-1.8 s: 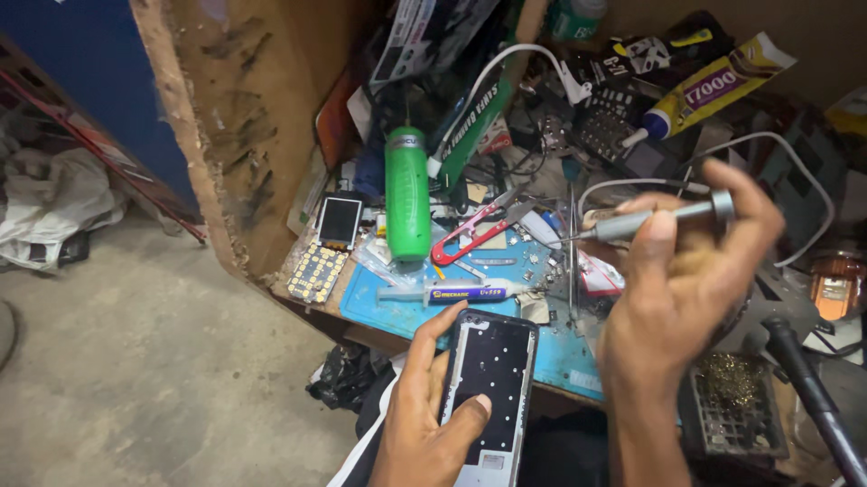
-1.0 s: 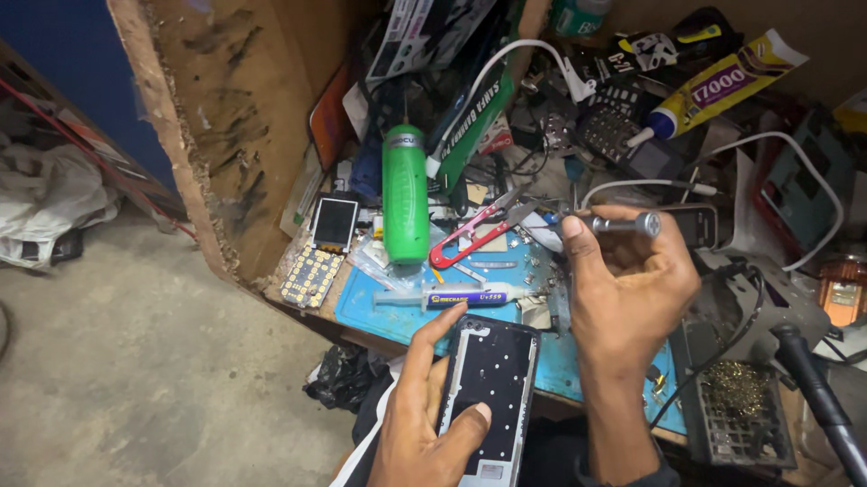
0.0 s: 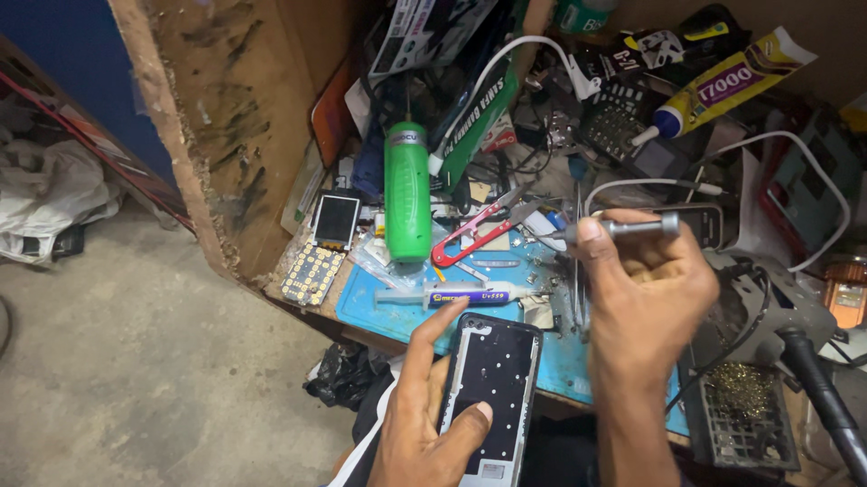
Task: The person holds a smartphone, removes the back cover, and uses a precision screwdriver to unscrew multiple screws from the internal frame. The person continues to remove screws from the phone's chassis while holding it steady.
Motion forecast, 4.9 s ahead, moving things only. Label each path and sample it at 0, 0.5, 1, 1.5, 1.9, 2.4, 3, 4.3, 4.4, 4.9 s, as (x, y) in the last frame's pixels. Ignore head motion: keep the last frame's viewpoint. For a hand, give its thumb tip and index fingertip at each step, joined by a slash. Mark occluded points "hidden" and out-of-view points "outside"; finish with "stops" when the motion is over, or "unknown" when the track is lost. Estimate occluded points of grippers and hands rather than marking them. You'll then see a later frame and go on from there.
silver precision screwdriver: (612, 229) (612, 336) (592, 361) (590, 360) (591, 363) (594, 367) (593, 368) (591, 380) (591, 382) (597, 369)
left hand: (478, 417)/(458, 299) (486, 380)/(492, 386) (487, 383)/(489, 394) (496, 396)/(489, 393) (493, 393)/(488, 391) (495, 394)/(487, 393) (496, 393)/(489, 394) (497, 394)/(487, 395) (499, 394)/(490, 394) (501, 398)/(494, 390)
right hand: (588, 222)/(611, 211) (602, 339)/(613, 318) (572, 368)/(587, 343) (571, 369)/(587, 340) (573, 370)/(589, 342) (574, 371)/(588, 346) (571, 370)/(589, 344) (562, 383)/(583, 361) (562, 386)/(583, 363) (578, 375)/(594, 350)

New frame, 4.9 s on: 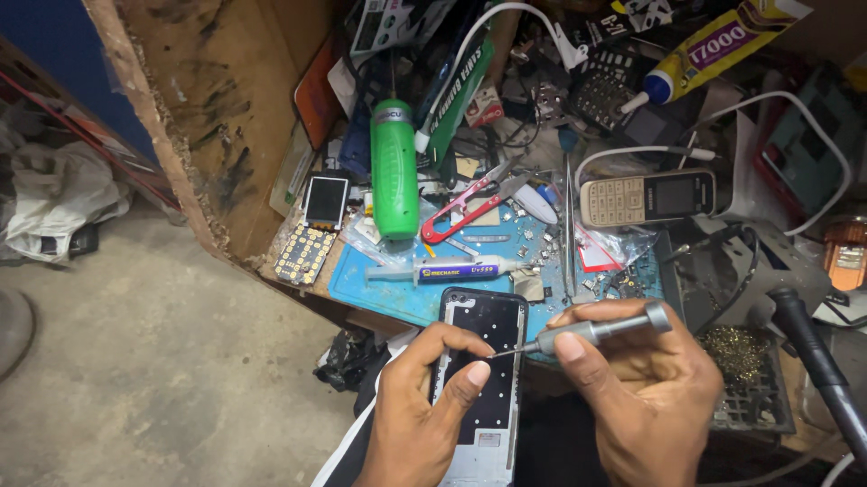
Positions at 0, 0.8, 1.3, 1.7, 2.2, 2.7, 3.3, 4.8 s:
silver precision screwdriver: (585, 334) (665, 331) (660, 334) (616, 336) (615, 334) (614, 336) (612, 337) (598, 319)
left hand: (490, 366)/(485, 359) (489, 377)/(458, 292) (488, 373)/(460, 296) (492, 374)/(464, 296) stops
right hand: (566, 341)/(583, 316) (638, 324)/(673, 320) (634, 327)/(669, 314) (590, 333)/(624, 317) (590, 331)/(623, 316) (587, 332)/(622, 316) (587, 330)/(622, 314) (568, 308)/(629, 299)

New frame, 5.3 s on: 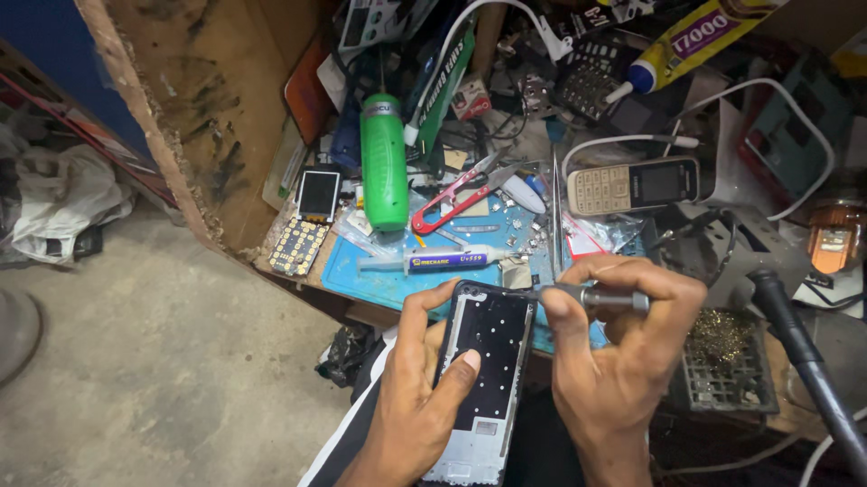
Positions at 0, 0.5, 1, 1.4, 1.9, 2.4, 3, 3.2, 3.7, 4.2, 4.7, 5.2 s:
silver precision screwdriver: (580, 295) (564, 304) (560, 286) (559, 272) (573, 272) (571, 287) (575, 292) (582, 279) (585, 285) (564, 281) (576, 273) (575, 278)
right hand: (550, 289)/(615, 276) (555, 301)/(593, 288) (558, 291)/(557, 263) (528, 251)/(557, 228) (547, 252)/(577, 225) (566, 279)/(568, 246) (582, 284)/(583, 233) (549, 270)/(569, 243) (547, 268)/(580, 247) (524, 270)/(555, 246) (543, 253)/(583, 250) (545, 254)/(572, 238)

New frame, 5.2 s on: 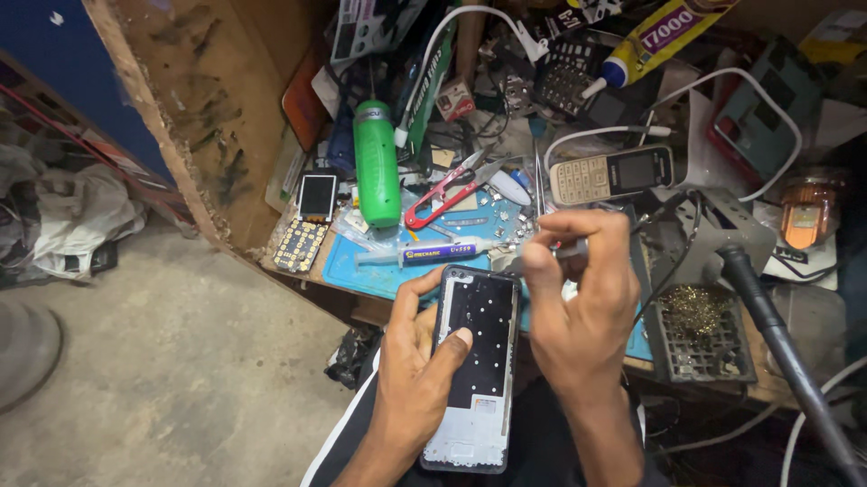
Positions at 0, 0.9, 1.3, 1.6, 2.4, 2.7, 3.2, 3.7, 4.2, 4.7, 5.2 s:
silver precision screwdriver: (555, 254) (549, 263) (551, 265) (554, 262) (554, 258) (553, 267) (549, 276) (558, 267) (551, 255) (555, 264) (558, 249)
right hand: (526, 234)/(550, 218) (516, 243)/(541, 247) (515, 244)/(532, 230) (529, 241)/(550, 216) (528, 244)/(567, 208) (514, 258)/(542, 215) (506, 252)/(535, 225) (528, 239)/(550, 225) (520, 244)/(552, 211) (531, 248)/(538, 227) (518, 228)/(557, 234)

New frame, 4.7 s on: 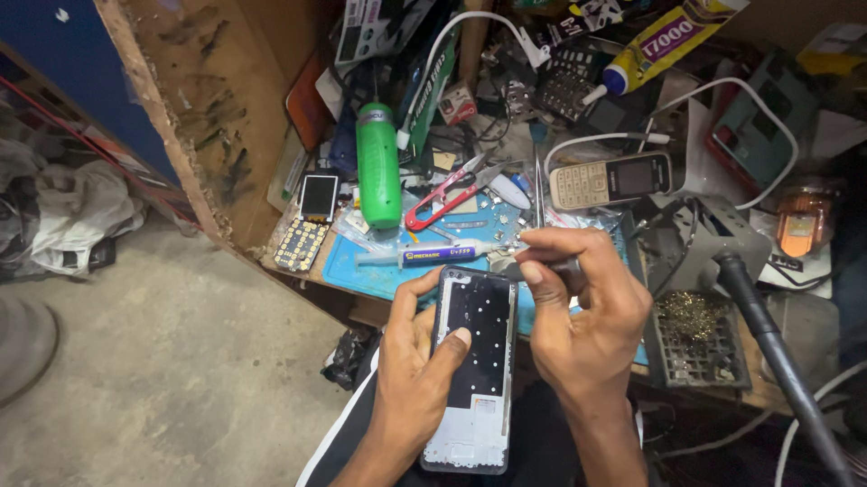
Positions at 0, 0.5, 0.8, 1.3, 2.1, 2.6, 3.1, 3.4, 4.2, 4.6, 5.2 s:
silver precision screwdriver: (550, 269) (553, 255) (563, 256) (600, 278) (583, 277) (582, 279) (565, 277) (558, 271) stops
right hand: (527, 254)/(534, 234) (515, 234)/(553, 240) (557, 230)/(583, 210) (597, 266)/(639, 240) (573, 267)/(611, 239) (573, 271)/(608, 241) (548, 274)/(578, 227) (531, 263)/(560, 228) (552, 260)/(576, 213) (547, 256)/(568, 220) (541, 251)/(574, 219)

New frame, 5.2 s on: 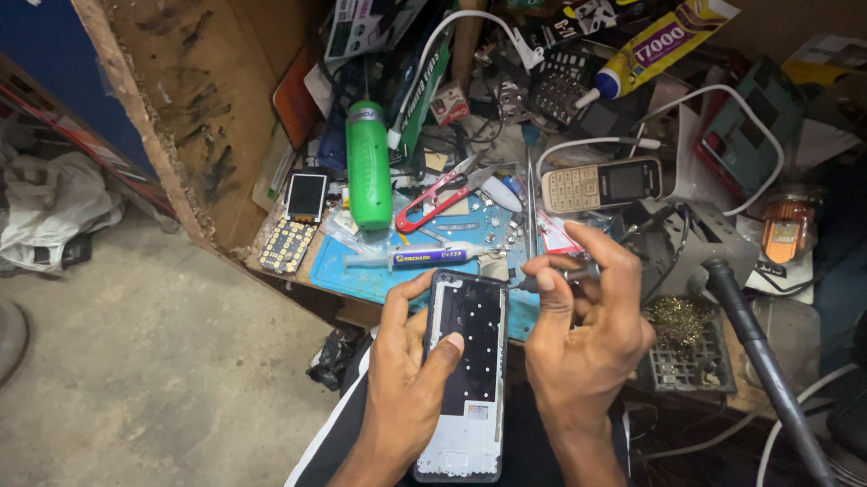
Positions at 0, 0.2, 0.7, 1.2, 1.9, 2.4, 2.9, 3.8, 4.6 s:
silver precision screwdriver: (561, 277) (564, 277) (569, 284) (565, 283) (559, 273) (569, 283) (555, 281) (535, 271) (537, 263)
right hand: (541, 258)/(575, 226) (545, 258)/(580, 229) (545, 268)/(595, 234) (559, 283)/(599, 222) (530, 260)/(568, 241) (560, 270)/(608, 243) (543, 270)/(581, 242) (531, 269)/(544, 222) (530, 263)/(543, 230)

